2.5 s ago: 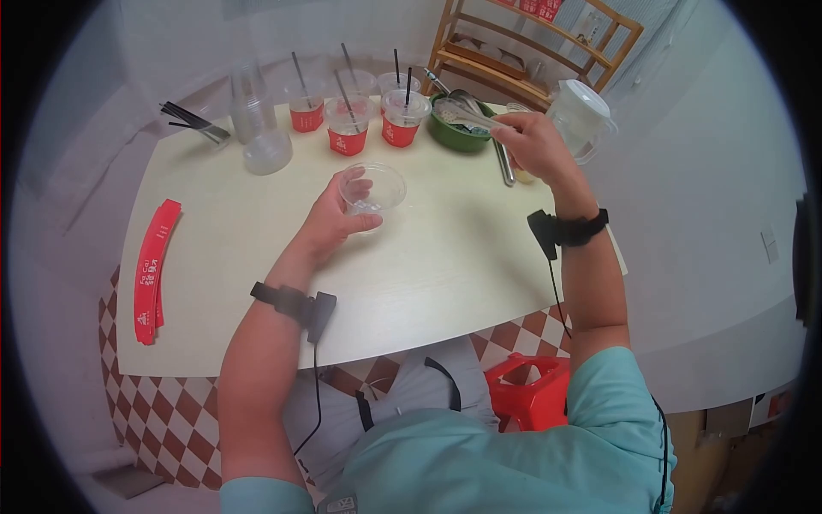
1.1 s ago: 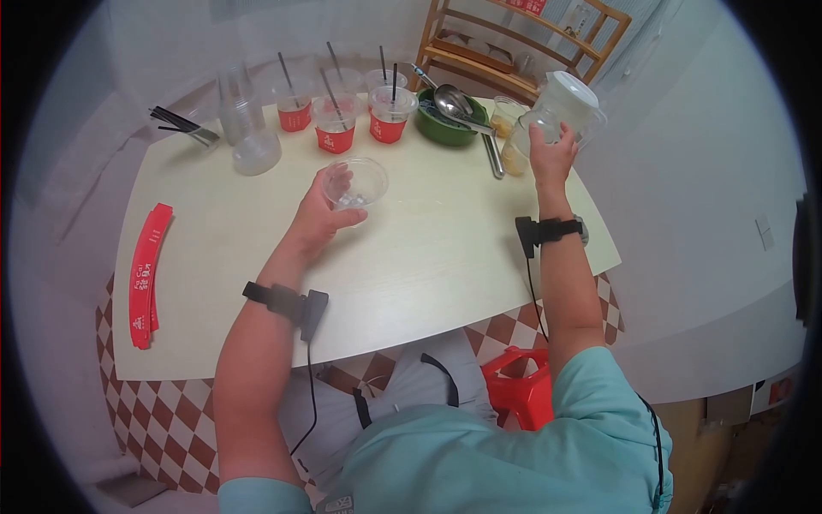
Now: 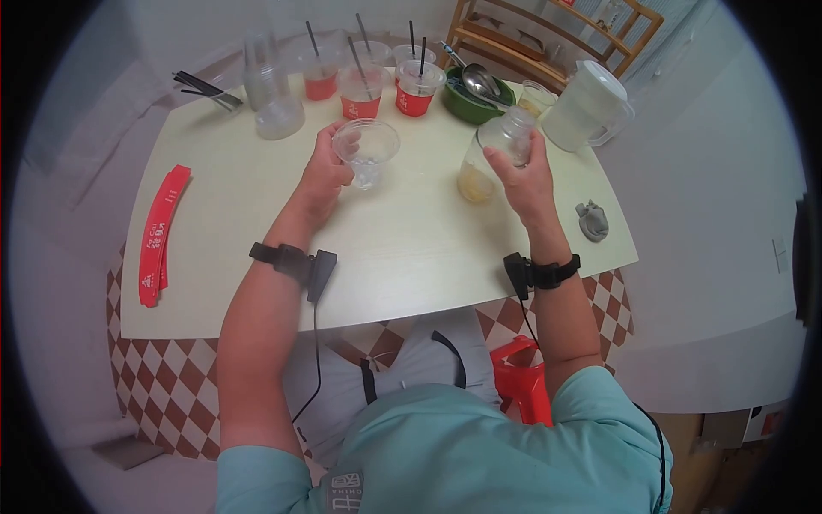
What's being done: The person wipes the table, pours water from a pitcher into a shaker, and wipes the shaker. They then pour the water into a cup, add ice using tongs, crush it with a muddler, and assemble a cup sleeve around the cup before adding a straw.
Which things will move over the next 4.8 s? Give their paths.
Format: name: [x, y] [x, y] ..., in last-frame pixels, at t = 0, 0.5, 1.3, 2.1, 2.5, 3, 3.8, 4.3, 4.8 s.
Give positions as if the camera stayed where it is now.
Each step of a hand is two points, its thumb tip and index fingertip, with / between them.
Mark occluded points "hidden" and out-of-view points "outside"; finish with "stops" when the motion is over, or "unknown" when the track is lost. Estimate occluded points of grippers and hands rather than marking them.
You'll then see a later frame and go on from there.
clear plastic cup with ice: [366, 152] [369, 150] [372, 152] [387, 183] [385, 180] stops
clear shaker with lemon slices: [492, 161] [486, 140] [479, 149] stops
small clear shaker cap: [518, 122] [506, 101] stops
steel muddler: hidden hidden [543, 147] [440, 152] [420, 152] [431, 145] [448, 142] [587, 158] [542, 129]
left hand: [349, 176]/[346, 124] [368, 177]/[352, 125] [379, 180]/[362, 131] [386, 213]/[397, 155] [383, 208]/[397, 152] [384, 208]/[398, 153] [379, 200]/[392, 145] stops
right hand: [487, 150]/[520, 125] [491, 129]/[516, 111] [553, 168]/[560, 167] [463, 114]/[461, 114] [416, 117]/[426, 112] [431, 109]/[440, 108] [472, 111]/[476, 103] [609, 127]/[632, 112] [554, 142]/[562, 137]

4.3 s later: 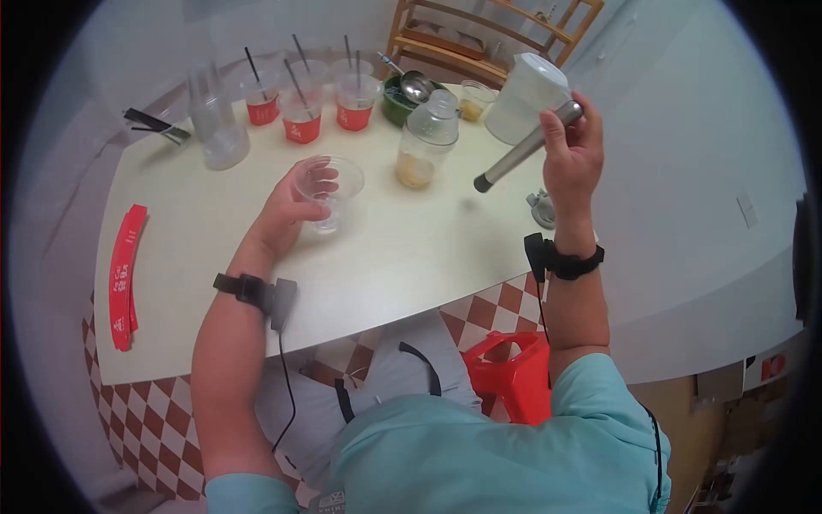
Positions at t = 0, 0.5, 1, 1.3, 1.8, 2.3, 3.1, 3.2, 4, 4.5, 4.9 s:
clear plastic cup with ice: [329, 191] [328, 192] [326, 189] [315, 177] stops
clear shaker with lemon slices: [425, 145] [425, 145] [425, 145] [425, 145] [397, 145] [386, 158] [388, 159] [388, 159] [393, 135] [386, 132] [385, 133]
small clear shaker cap: [443, 103] [443, 103] [443, 103] [443, 103] [411, 101] [404, 111] [246, 150] [248, 164] [270, 172] stops
steel muddler: [527, 148] [483, 126] [460, 132] stops
left hand: [321, 214]/[330, 161] [320, 217]/[330, 162] [322, 216]/[326, 160] [311, 203]/[305, 149] [280, 188]/[278, 140] [384, 110]/[369, 89] [230, 143]/[245, 125] [230, 159]/[246, 142] [250, 173]/[264, 155] stops
right hand: [545, 114]/[568, 97] [495, 137]/[504, 131] [465, 150]/[471, 142] [450, 144]/[466, 113] [394, 139]/[416, 106] [391, 160]/[400, 115] [395, 156]/[402, 116] [392, 156]/[400, 116] [370, 177]/[361, 120] [371, 167]/[345, 119] [373, 165]/[340, 122]

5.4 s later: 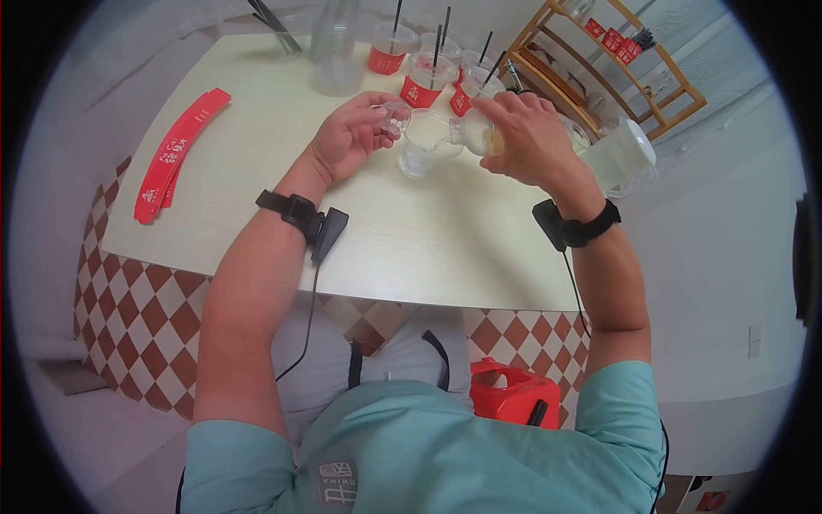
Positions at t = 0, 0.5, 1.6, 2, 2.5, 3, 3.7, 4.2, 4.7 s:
clear shaker with lemon slices: [500, 132] [499, 130] [501, 130] [499, 136] [514, 155] [517, 157] [518, 159] [540, 155] [568, 164]
small clear shaker cap: [393, 118] [392, 119] [393, 119] [393, 120] [396, 118] [419, 102] [547, 124] [560, 128] [590, 142]
left hand: [380, 109]/[396, 98] [380, 110]/[397, 98] [380, 110]/[396, 99] [380, 110]/[396, 98] [380, 109]/[397, 98] [419, 109]/[427, 82] [545, 138]/[552, 117] [418, 81]/[419, 66] [439, 139]/[429, 103]
right hand: [495, 154]/[478, 104] [496, 153]/[477, 103] [497, 152]/[475, 102] [495, 168]/[498, 108] [520, 154]/[535, 129] [526, 162]/[536, 133] [522, 166]/[535, 135] [533, 152]/[559, 144] [561, 151]/[589, 162]

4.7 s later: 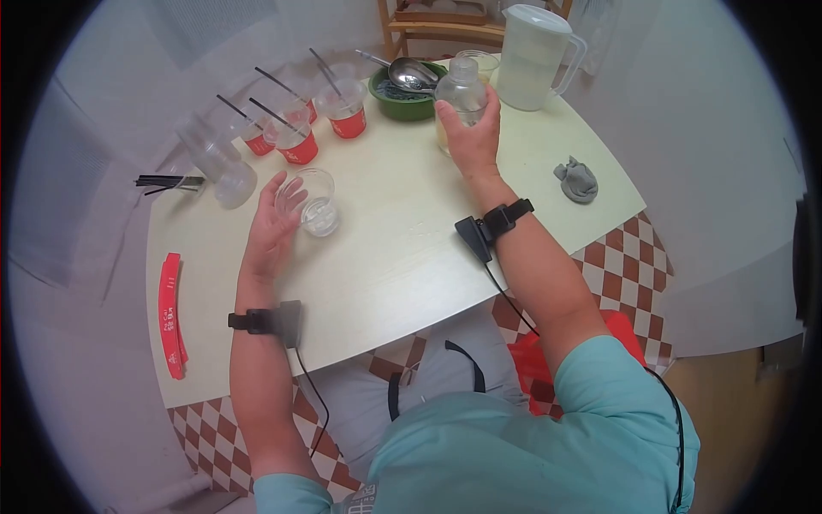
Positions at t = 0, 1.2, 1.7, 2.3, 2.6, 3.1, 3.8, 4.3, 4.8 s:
clear plastic cup lid: hidden hidden hidden [229, 184] [226, 184] [266, 184] [311, 191] stops
left hand: [293, 210]/[285, 172] [308, 227]/[293, 183] [237, 191]/[223, 182] [248, 183]/[222, 177] [235, 181]/[212, 173] [276, 195]/[255, 170] [320, 212]/[297, 173] [310, 218]/[300, 178] [308, 221]/[297, 176]
right hand: [438, 105]/[486, 88] [331, 223]/[332, 172] [323, 226]/[327, 174] [324, 229]/[327, 175] unknown

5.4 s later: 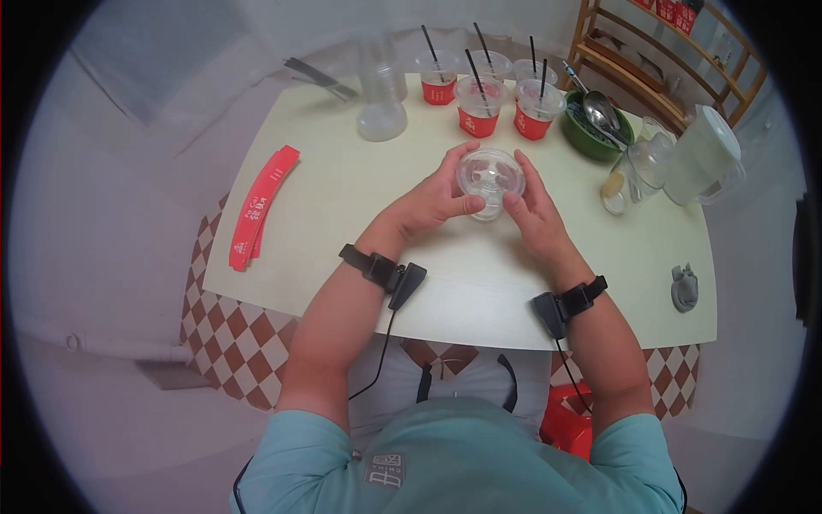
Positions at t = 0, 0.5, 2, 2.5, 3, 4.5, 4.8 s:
clear plastic cup with ice: [488, 185] [489, 188] [491, 188] [493, 189] [497, 191] [427, 122] [424, 114]
clear plastic cup lid: [491, 175] [492, 177] [495, 177] [497, 178] [500, 180] [428, 112] [425, 104]
black straw: hidden hidden [482, 146] [495, 168] [490, 166] [417, 101] [416, 93]
left hand: [489, 201]/[476, 144] [320, 97]/[318, 98] [455, 114]/[464, 98] [483, 149]/[488, 138] [494, 180]/[490, 148] [440, 136]/[399, 96] [438, 126]/[391, 93]
right hand: [504, 193]/[514, 154] [534, 171]/[514, 168] [522, 183]/[513, 188] stops

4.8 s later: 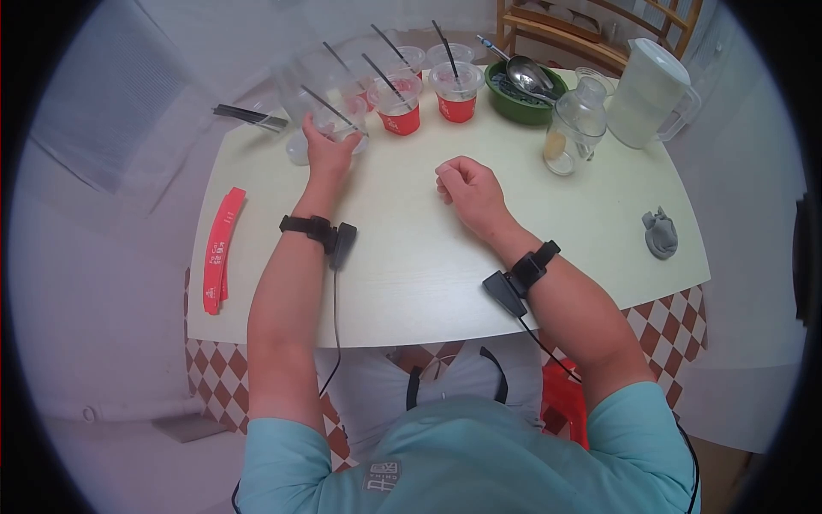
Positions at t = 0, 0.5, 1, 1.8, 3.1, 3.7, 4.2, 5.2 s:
gray cloth: [659, 233] [659, 233] [659, 233] [659, 233] [655, 221] [514, 172] [441, 149] [443, 295]
left hand: [360, 135]/[310, 115] [359, 131]/[309, 113] [319, 151]/[305, 145] [303, 168]/[308, 189] [306, 168]/[314, 182] stops
right hand: [441, 170]/[437, 178] [441, 170]/[438, 178] [441, 170]/[437, 178] [439, 174]/[432, 174] [640, 216]/[661, 202] [505, 188]/[514, 170] [450, 164]/[441, 157] [474, 322]/[449, 301]

